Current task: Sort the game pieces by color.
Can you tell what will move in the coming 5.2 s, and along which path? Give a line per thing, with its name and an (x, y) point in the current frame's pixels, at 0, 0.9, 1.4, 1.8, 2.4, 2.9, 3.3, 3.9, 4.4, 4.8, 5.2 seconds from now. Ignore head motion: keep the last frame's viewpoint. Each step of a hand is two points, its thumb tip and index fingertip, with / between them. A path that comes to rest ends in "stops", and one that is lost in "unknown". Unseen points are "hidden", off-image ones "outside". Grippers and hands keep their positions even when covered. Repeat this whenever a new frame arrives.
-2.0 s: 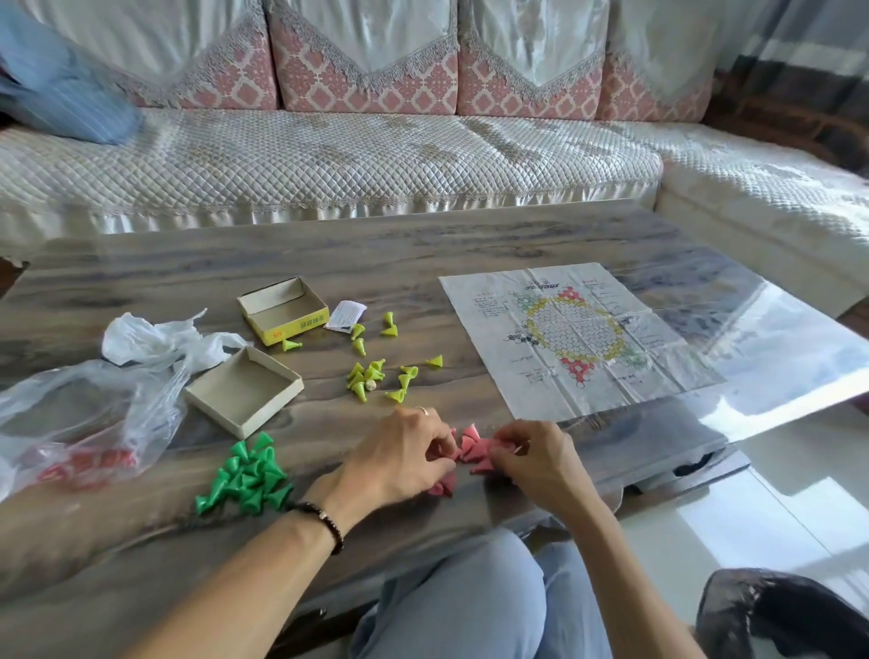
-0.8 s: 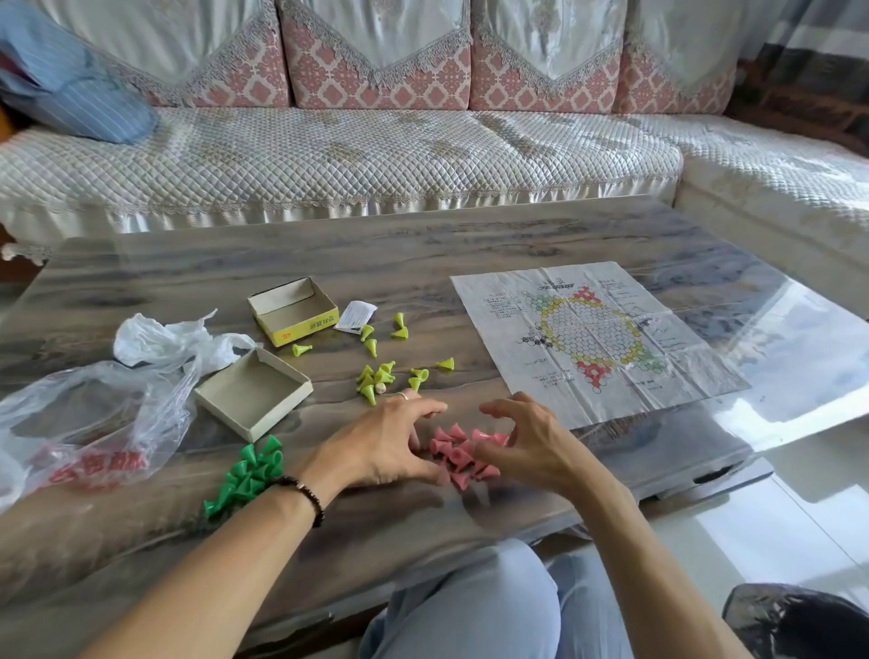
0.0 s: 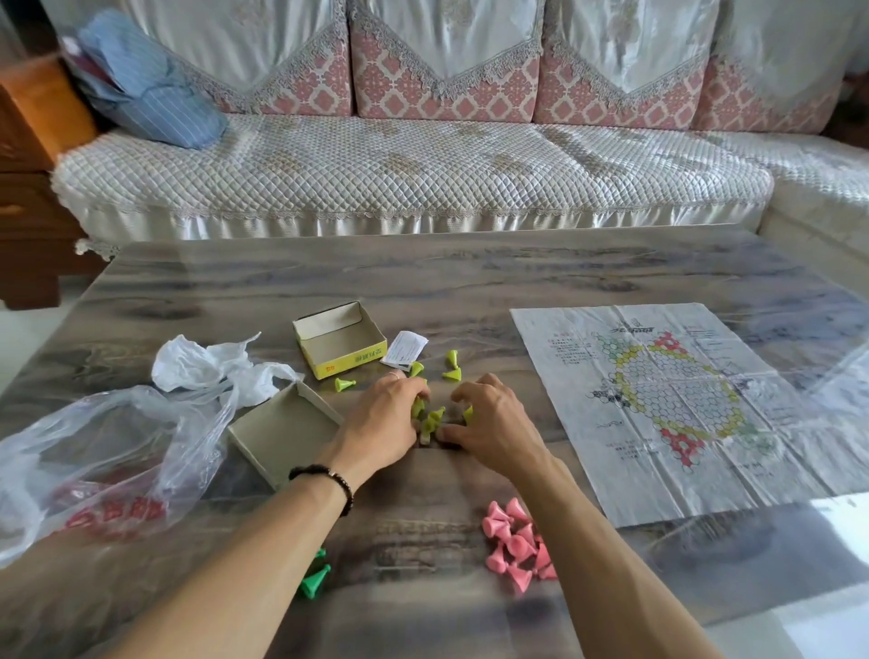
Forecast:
bunch of yellow cone pieces: (433, 413) (434, 398) (439, 397) (438, 395) (440, 384) stops
bunch of green cone pieces: (314, 573) (314, 573) (314, 573) (314, 573) (314, 573) (314, 573) (314, 573) (314, 573) (284, 536) (313, 518) (317, 508)
left hand: (409, 416)/(428, 387) (379, 405)/(380, 382) (424, 423)/(427, 362) (424, 434)/(431, 353) (435, 416)/(435, 356) (433, 411)/(438, 358) (431, 407)/(430, 347) (262, 552)/(272, 454) (287, 568)/(278, 460) (303, 530)/(311, 494) (298, 501)/(284, 509)
right hand: (439, 430)/(452, 398) (456, 433)/(477, 381) (476, 425)/(501, 362) (448, 425)/(460, 358) (438, 409)/(447, 340) (467, 425)/(459, 353) (454, 409)/(461, 350) (294, 573)/(316, 468) (288, 559)/(299, 491) (319, 523)/(337, 500) (318, 505)/(342, 501)

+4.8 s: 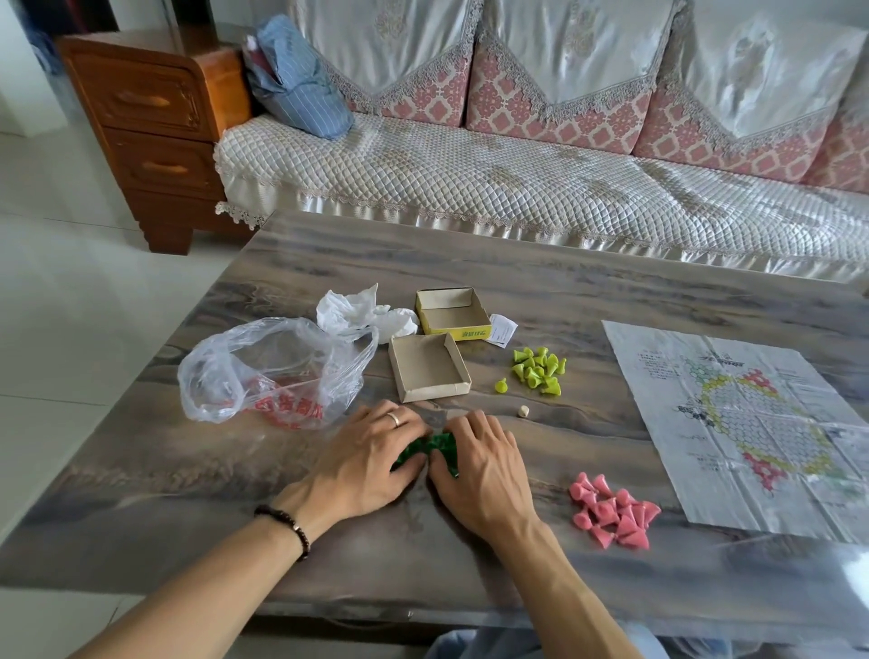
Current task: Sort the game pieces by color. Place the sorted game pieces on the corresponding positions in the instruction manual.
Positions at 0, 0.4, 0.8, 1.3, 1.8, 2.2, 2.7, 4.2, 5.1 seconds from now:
bunch of green cone pieces: (426, 450) (431, 442) (435, 443) (444, 428) (453, 412) (506, 395) (668, 346) (682, 365) (675, 362)
left hand: (424, 454)/(427, 430) (423, 430)/(407, 436) (420, 425)/(396, 441) (388, 429)/(392, 430) (405, 416)/(400, 424) (474, 396)/(458, 400) (640, 349)/(634, 342) (661, 381)/(653, 354) (660, 368)/(661, 335)
right hand: (435, 452)/(449, 440) (436, 437)/(454, 441) (441, 439)/(460, 444) (453, 423)/(470, 430) (498, 400)/(502, 424) (567, 386)/(576, 412) (713, 350)/(719, 370) (699, 391)/(703, 364) (688, 378)/(712, 357)

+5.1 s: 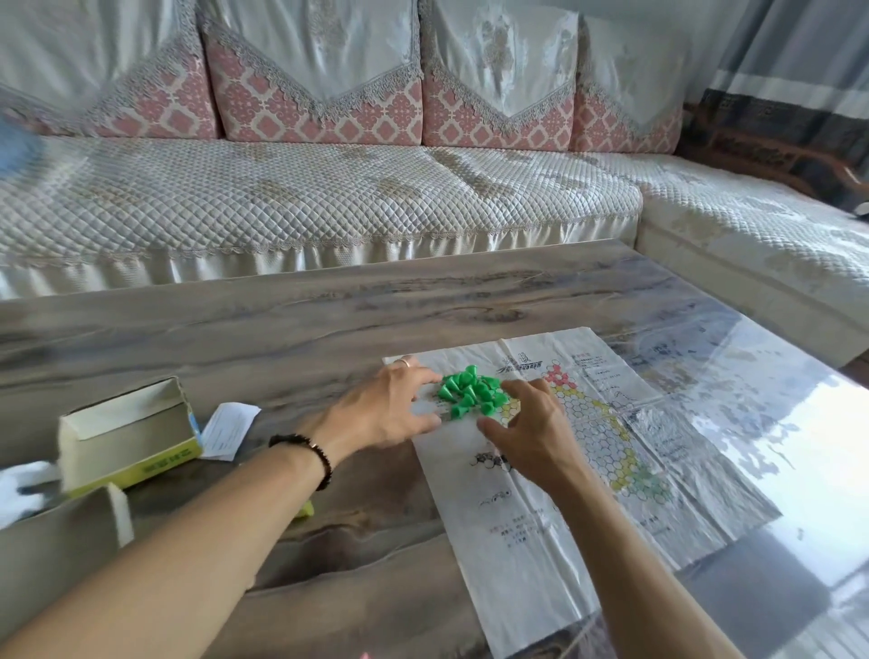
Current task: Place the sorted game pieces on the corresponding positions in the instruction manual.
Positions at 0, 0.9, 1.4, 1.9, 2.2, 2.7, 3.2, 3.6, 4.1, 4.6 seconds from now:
bunch of pink cone pieces: outside outside outside outside outside outside outside outside (374, 644) (394, 636)
green cone piece: hidden outside (266, 556) (463, 426) (455, 406) hidden hidden hidden hidden hidden
left hand: (444, 416)/(441, 368) outside (275, 591)/(267, 571) (431, 465)/(430, 419) (441, 465)/(430, 423) (389, 565)/(400, 523) outside/(394, 641) outside/(370, 642) (371, 651)/(385, 606) (374, 624)/(371, 609)
right hand: (478, 417)/(500, 377) outside/(213, 650) (257, 594)/(250, 593) (474, 424)/(471, 437) (461, 409)/(457, 401) (440, 553)/(439, 532) outside/(415, 632) outside/(392, 614) (386, 656)/(396, 649) (406, 643)/outside

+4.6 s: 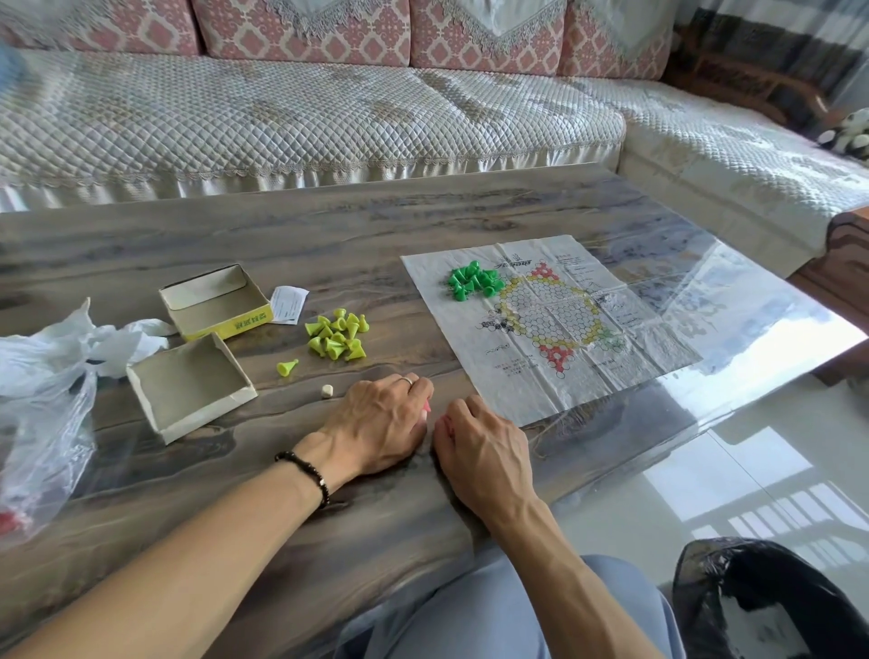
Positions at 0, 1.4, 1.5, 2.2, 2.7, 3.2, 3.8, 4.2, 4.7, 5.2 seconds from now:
bunch of pink cone pieces: (434, 419) (540, 351) (541, 350) (544, 364) stops
left hand: (423, 407)/(418, 404) (530, 330)/(521, 333) (533, 330)/(525, 332) (522, 378)/(526, 325) (526, 374)/(545, 333) (523, 378)/(540, 354) (486, 358)/(484, 318) (337, 340)/(323, 304) (337, 346)/(333, 314) (324, 337)/(323, 335)
right hand: (444, 418)/(458, 435) (551, 336)/(562, 358) (556, 340)/(567, 360) (586, 354)/(589, 346) (558, 383)/(566, 353) (562, 386)/(566, 348) (523, 356)/(538, 329) (396, 358)/(409, 321) (347, 351)/(359, 287) (335, 331)/(344, 330)

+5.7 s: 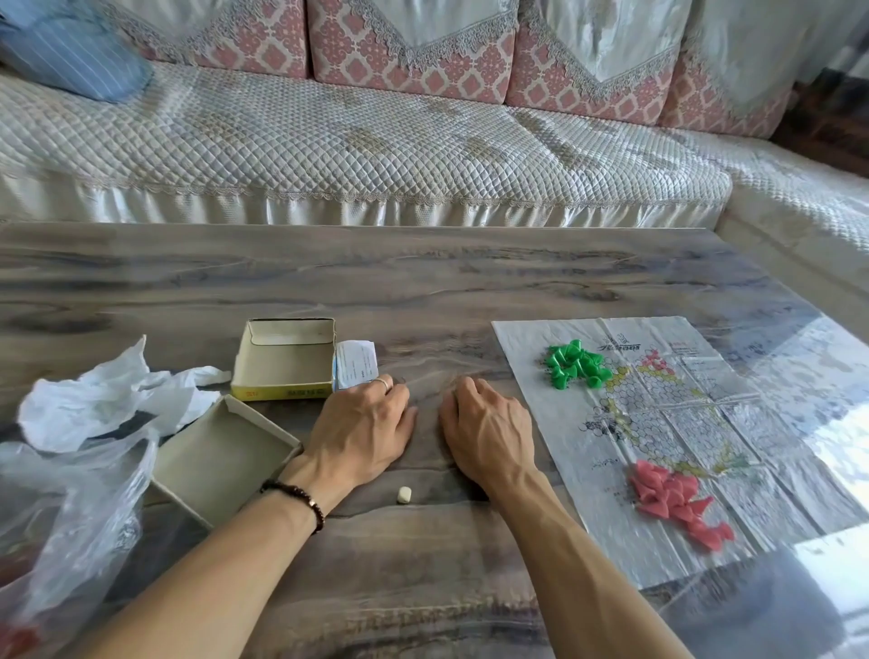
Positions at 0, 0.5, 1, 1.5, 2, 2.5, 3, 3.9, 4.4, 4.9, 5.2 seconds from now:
bunch of yellow cone pieces: (437, 410) (455, 407) (683, 395) (750, 389) (738, 413) (746, 412) (748, 405) stops
green cone piece: hidden hidden hidden hidden hidden hidden hidden hidden hidden (608, 372) (648, 369)
left hand: (413, 404)/(391, 416) (417, 410)/(393, 416) (652, 386)/(628, 397) (729, 372)/(708, 385) (737, 360)/(727, 387) (695, 428)/(685, 391) (723, 425)/(724, 402) (675, 397)/(654, 358) (551, 383)/(515, 346) stops
right hand: (449, 395)/(464, 413) (481, 394)/(499, 425) (715, 378)/(730, 412) (775, 389)/(778, 412) (771, 378)/(753, 406) (744, 445)/(771, 411) (728, 422)/(750, 393) (714, 406)/(728, 380) (626, 384)/(606, 354) (626, 380)/(611, 366) (659, 363)/(647, 358)

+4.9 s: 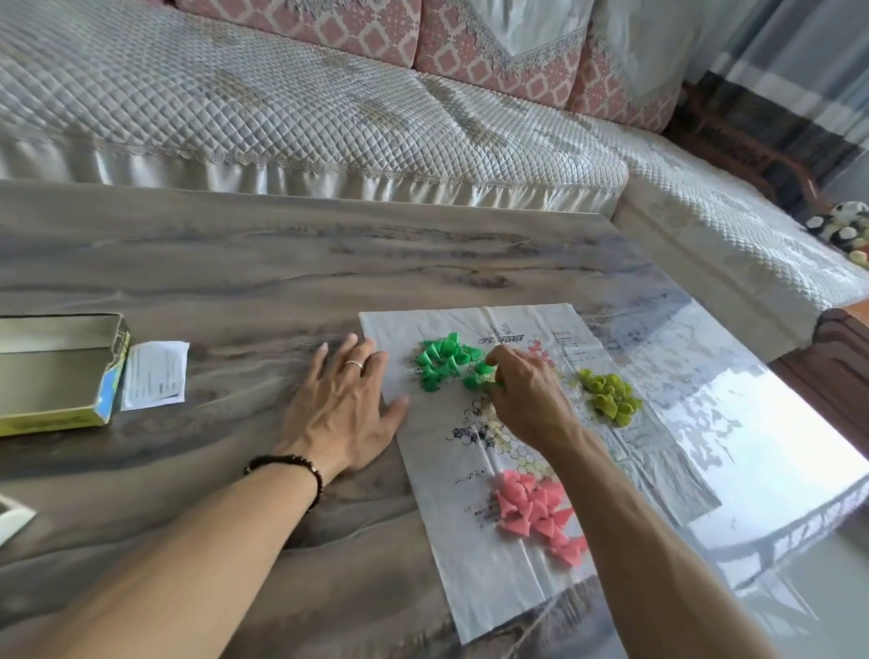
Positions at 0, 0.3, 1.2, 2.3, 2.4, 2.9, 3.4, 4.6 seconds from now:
green cone piece: (486, 368) (526, 364) (515, 360) stops
green cone piece: hidden (493, 370) (493, 370) (528, 375) (516, 377) (510, 371) stops
green cone piece: (470, 382) (470, 382) (470, 382) (470, 382) (470, 382) (470, 382) (470, 382) (510, 388)
right hand: (503, 377)/(489, 362) (537, 358)/(525, 353) (521, 362)/(523, 345) (532, 367)/(530, 359) (523, 372)/(521, 366) (516, 371)/(517, 362) (520, 366)/(526, 360) (514, 388)/(515, 378)

